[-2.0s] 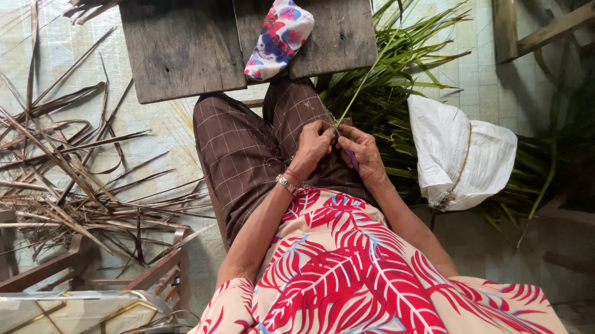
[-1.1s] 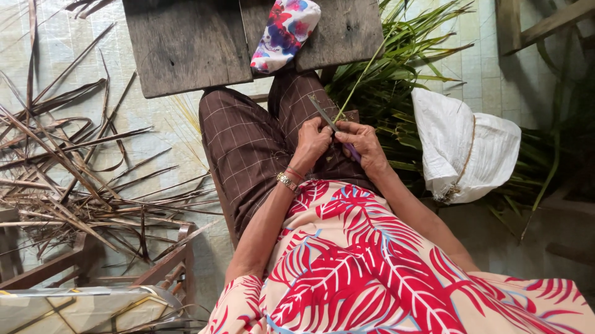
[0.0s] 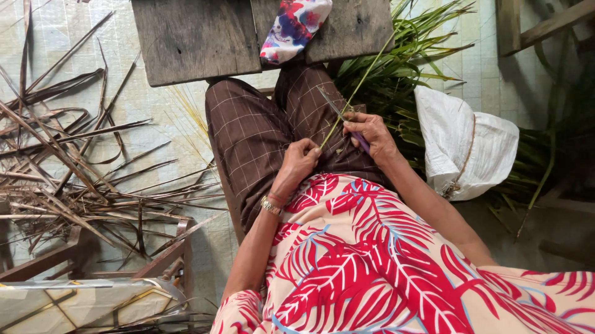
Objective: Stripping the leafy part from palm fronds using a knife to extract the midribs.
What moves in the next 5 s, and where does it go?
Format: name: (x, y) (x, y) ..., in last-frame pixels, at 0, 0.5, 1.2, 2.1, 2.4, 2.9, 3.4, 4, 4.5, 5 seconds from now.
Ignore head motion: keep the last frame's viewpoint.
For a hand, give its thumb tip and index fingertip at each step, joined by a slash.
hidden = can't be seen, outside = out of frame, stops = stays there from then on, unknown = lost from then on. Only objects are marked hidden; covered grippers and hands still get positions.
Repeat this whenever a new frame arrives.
purple-handled knife: (344, 120) (347, 118) (345, 121) (350, 120) (351, 122) (353, 116) (354, 121) stops
green palm leaflet midrib: (351, 98) (353, 98) (345, 107) (340, 120) (326, 139) (335, 125) (331, 137) (336, 128) (329, 138) (317, 153)
left hand: (318, 150)/(321, 152) (326, 140)/(329, 142) (317, 149)/(318, 150) (330, 133)/(331, 135) (313, 158)/(314, 158) (333, 139)/(334, 137) (322, 146)/(325, 148) (335, 133)/(336, 136) (322, 147)/(326, 151) (307, 166)/(310, 171)

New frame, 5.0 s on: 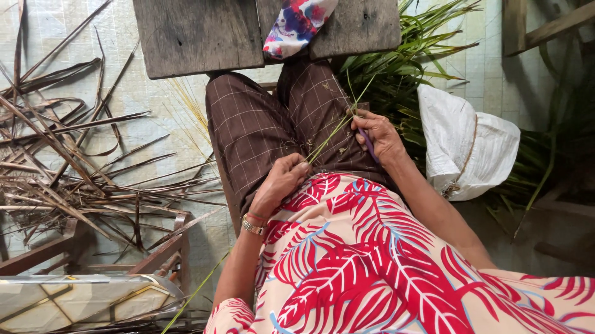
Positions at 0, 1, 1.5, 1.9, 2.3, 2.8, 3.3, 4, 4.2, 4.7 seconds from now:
purple-handled knife: (358, 122) (370, 111) (401, 95) (430, 97) (407, 112) (458, 83) (431, 88) (389, 105) (376, 107) (361, 132)
green palm leaflet midrib: (318, 153) (318, 156) (316, 153) (339, 117) (387, 100) (383, 108) (366, 100) (380, 107) (385, 99) (383, 99)
left hand: (308, 166)/(310, 171) (297, 178)/(299, 184) (292, 179)/(293, 185) (328, 135)/(331, 134) (379, 110)/(383, 106) (330, 148)/(332, 147) (342, 130)/(344, 124) (340, 140)/(342, 138) (345, 133)/(347, 132) (353, 126)/(357, 129)
right hand: (353, 117)/(351, 112) (366, 107)/(364, 103) (398, 91)/(398, 87) (427, 100)/(428, 93) (408, 123)/(408, 105) (456, 65)/(454, 57) (428, 94)/(432, 83) (385, 107)/(380, 100) (376, 116)/(371, 103) (359, 134)/(356, 120)

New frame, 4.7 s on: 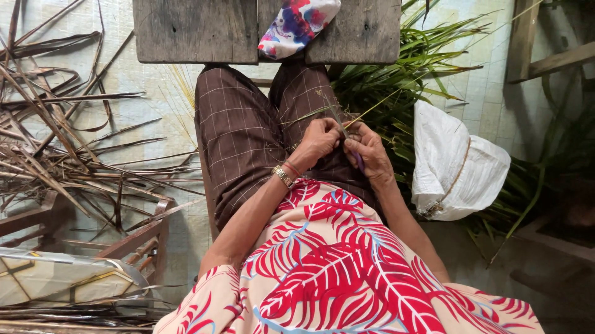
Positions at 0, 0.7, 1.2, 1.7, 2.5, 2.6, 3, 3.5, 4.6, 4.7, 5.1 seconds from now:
purple-handled knife: (347, 138) (339, 132) (335, 134) (336, 136) (337, 131) (339, 131) (338, 131) (341, 130) stops
green palm leaflet midrib: (372, 109) (370, 101) (365, 102) (361, 103) (359, 109) (358, 109) (354, 109) (345, 116) (348, 115) (349, 115) (340, 123)
left hand: (340, 131)/(343, 135) (332, 133)/(331, 133) (329, 136)/(327, 138) (329, 136)/(327, 139) (330, 134)/(328, 138) (325, 137)/(326, 140) (316, 147)/(319, 151) (297, 166)/(300, 170) (325, 135)/(328, 140) (322, 140)/(326, 145) (308, 154)/(312, 162)
right hand: (344, 141)/(343, 125) (338, 136)/(338, 129) (335, 139)/(334, 131) (333, 139)/(334, 131) (336, 135)/(337, 130) (336, 134)/(337, 130) (335, 134)/(335, 130) (337, 134)/(338, 127) stops

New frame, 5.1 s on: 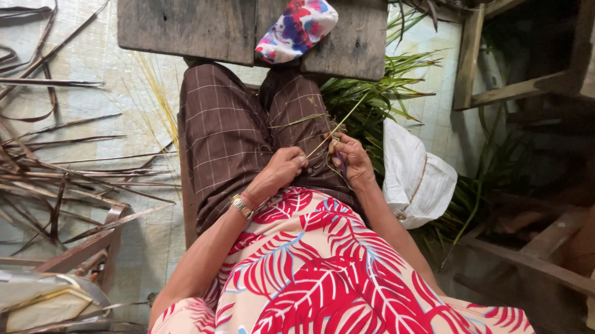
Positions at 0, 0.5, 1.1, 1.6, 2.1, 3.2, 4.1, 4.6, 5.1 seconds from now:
purple-handled knife: (335, 140) (337, 137) (336, 139) (340, 138) (338, 137) (340, 137) (384, 135) (419, 145) (383, 137)
green palm leaflet midrib: (333, 132) (318, 148) (324, 144) (302, 164) (322, 144) (294, 180) (252, 181) (281, 174) (308, 178)
left hand: (303, 160)/(306, 168) (278, 182)/(279, 188) (314, 149)/(315, 152) (284, 179)/(284, 181) (319, 147)/(322, 150) (287, 187)/(285, 190) (232, 192)/(234, 201) (268, 182)/(270, 188) (288, 190)/(290, 196)
right hand: (330, 141)/(329, 134) (334, 140)/(332, 132) (335, 140)/(333, 135) (337, 137)/(333, 133) (337, 139)/(333, 135) (340, 138)/(334, 133) (385, 126)/(383, 126) (418, 151)/(418, 146) (380, 139)/(376, 128)

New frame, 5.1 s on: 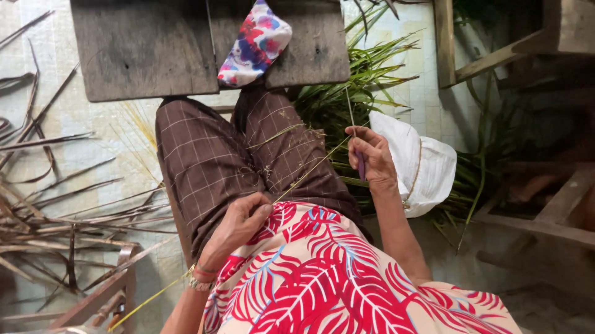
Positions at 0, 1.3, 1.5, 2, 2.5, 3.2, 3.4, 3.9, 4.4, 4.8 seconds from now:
purple-handled knife: (356, 136) (391, 115) (409, 110) (359, 133) (421, 121) (325, 146) (318, 152) (309, 148) (312, 145) (313, 142)
green palm leaflet midrib: (286, 192) (289, 195) (284, 195) (301, 164) (322, 153) (339, 132) (337, 130) (324, 123) stops
left hand: (269, 208)/(273, 213) (272, 208)/(274, 216) (269, 206)/(271, 212) (292, 177)/(294, 180) (266, 187)/(267, 190) (288, 168)/(291, 169) (290, 163)/(294, 163) (301, 146)/(302, 145) (302, 144)/(303, 144) (293, 160)/(295, 160)
right hand: (353, 140)/(348, 129) (387, 120)/(390, 113) (403, 116)/(409, 108) (357, 145)/(355, 128) (409, 110)/(412, 98) (322, 154)/(322, 141) (315, 159)/(315, 143) (309, 157)/(307, 142) (313, 149)/(310, 139) (314, 147)/(309, 137)

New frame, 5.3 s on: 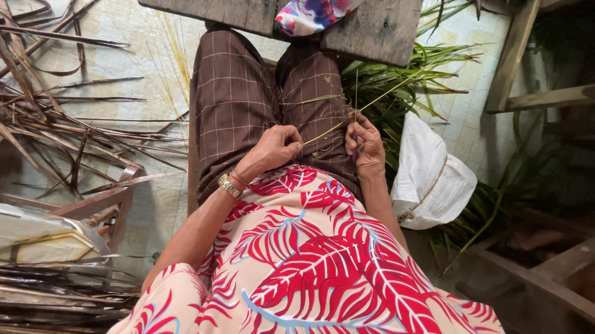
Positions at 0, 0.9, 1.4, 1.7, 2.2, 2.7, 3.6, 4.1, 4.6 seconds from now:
purple-handled knife: (355, 120) (345, 123) (342, 122) (348, 120) (358, 120) (348, 123) (353, 118) (347, 122) (343, 123)
green palm leaflet midrib: (363, 108) (363, 110) (358, 110) (356, 111) (346, 123) (353, 117) (338, 124) (338, 125) (326, 132)
left hand: (299, 147)/(301, 147) (322, 132)/(322, 130) (315, 137)/(314, 135) (307, 144)/(307, 143) (291, 157)/(290, 154) (310, 139)/(309, 140) (289, 151)/(286, 150) (312, 139)/(311, 138) (297, 151)/(298, 149)
right hand: (353, 123)/(350, 113) (341, 128)/(339, 118) (340, 129)/(338, 120) (345, 125)/(342, 118) (355, 120)/(351, 115) (345, 127)/(340, 118) (350, 122)/(346, 114) (344, 126)/(344, 119) (340, 128)/(341, 120)

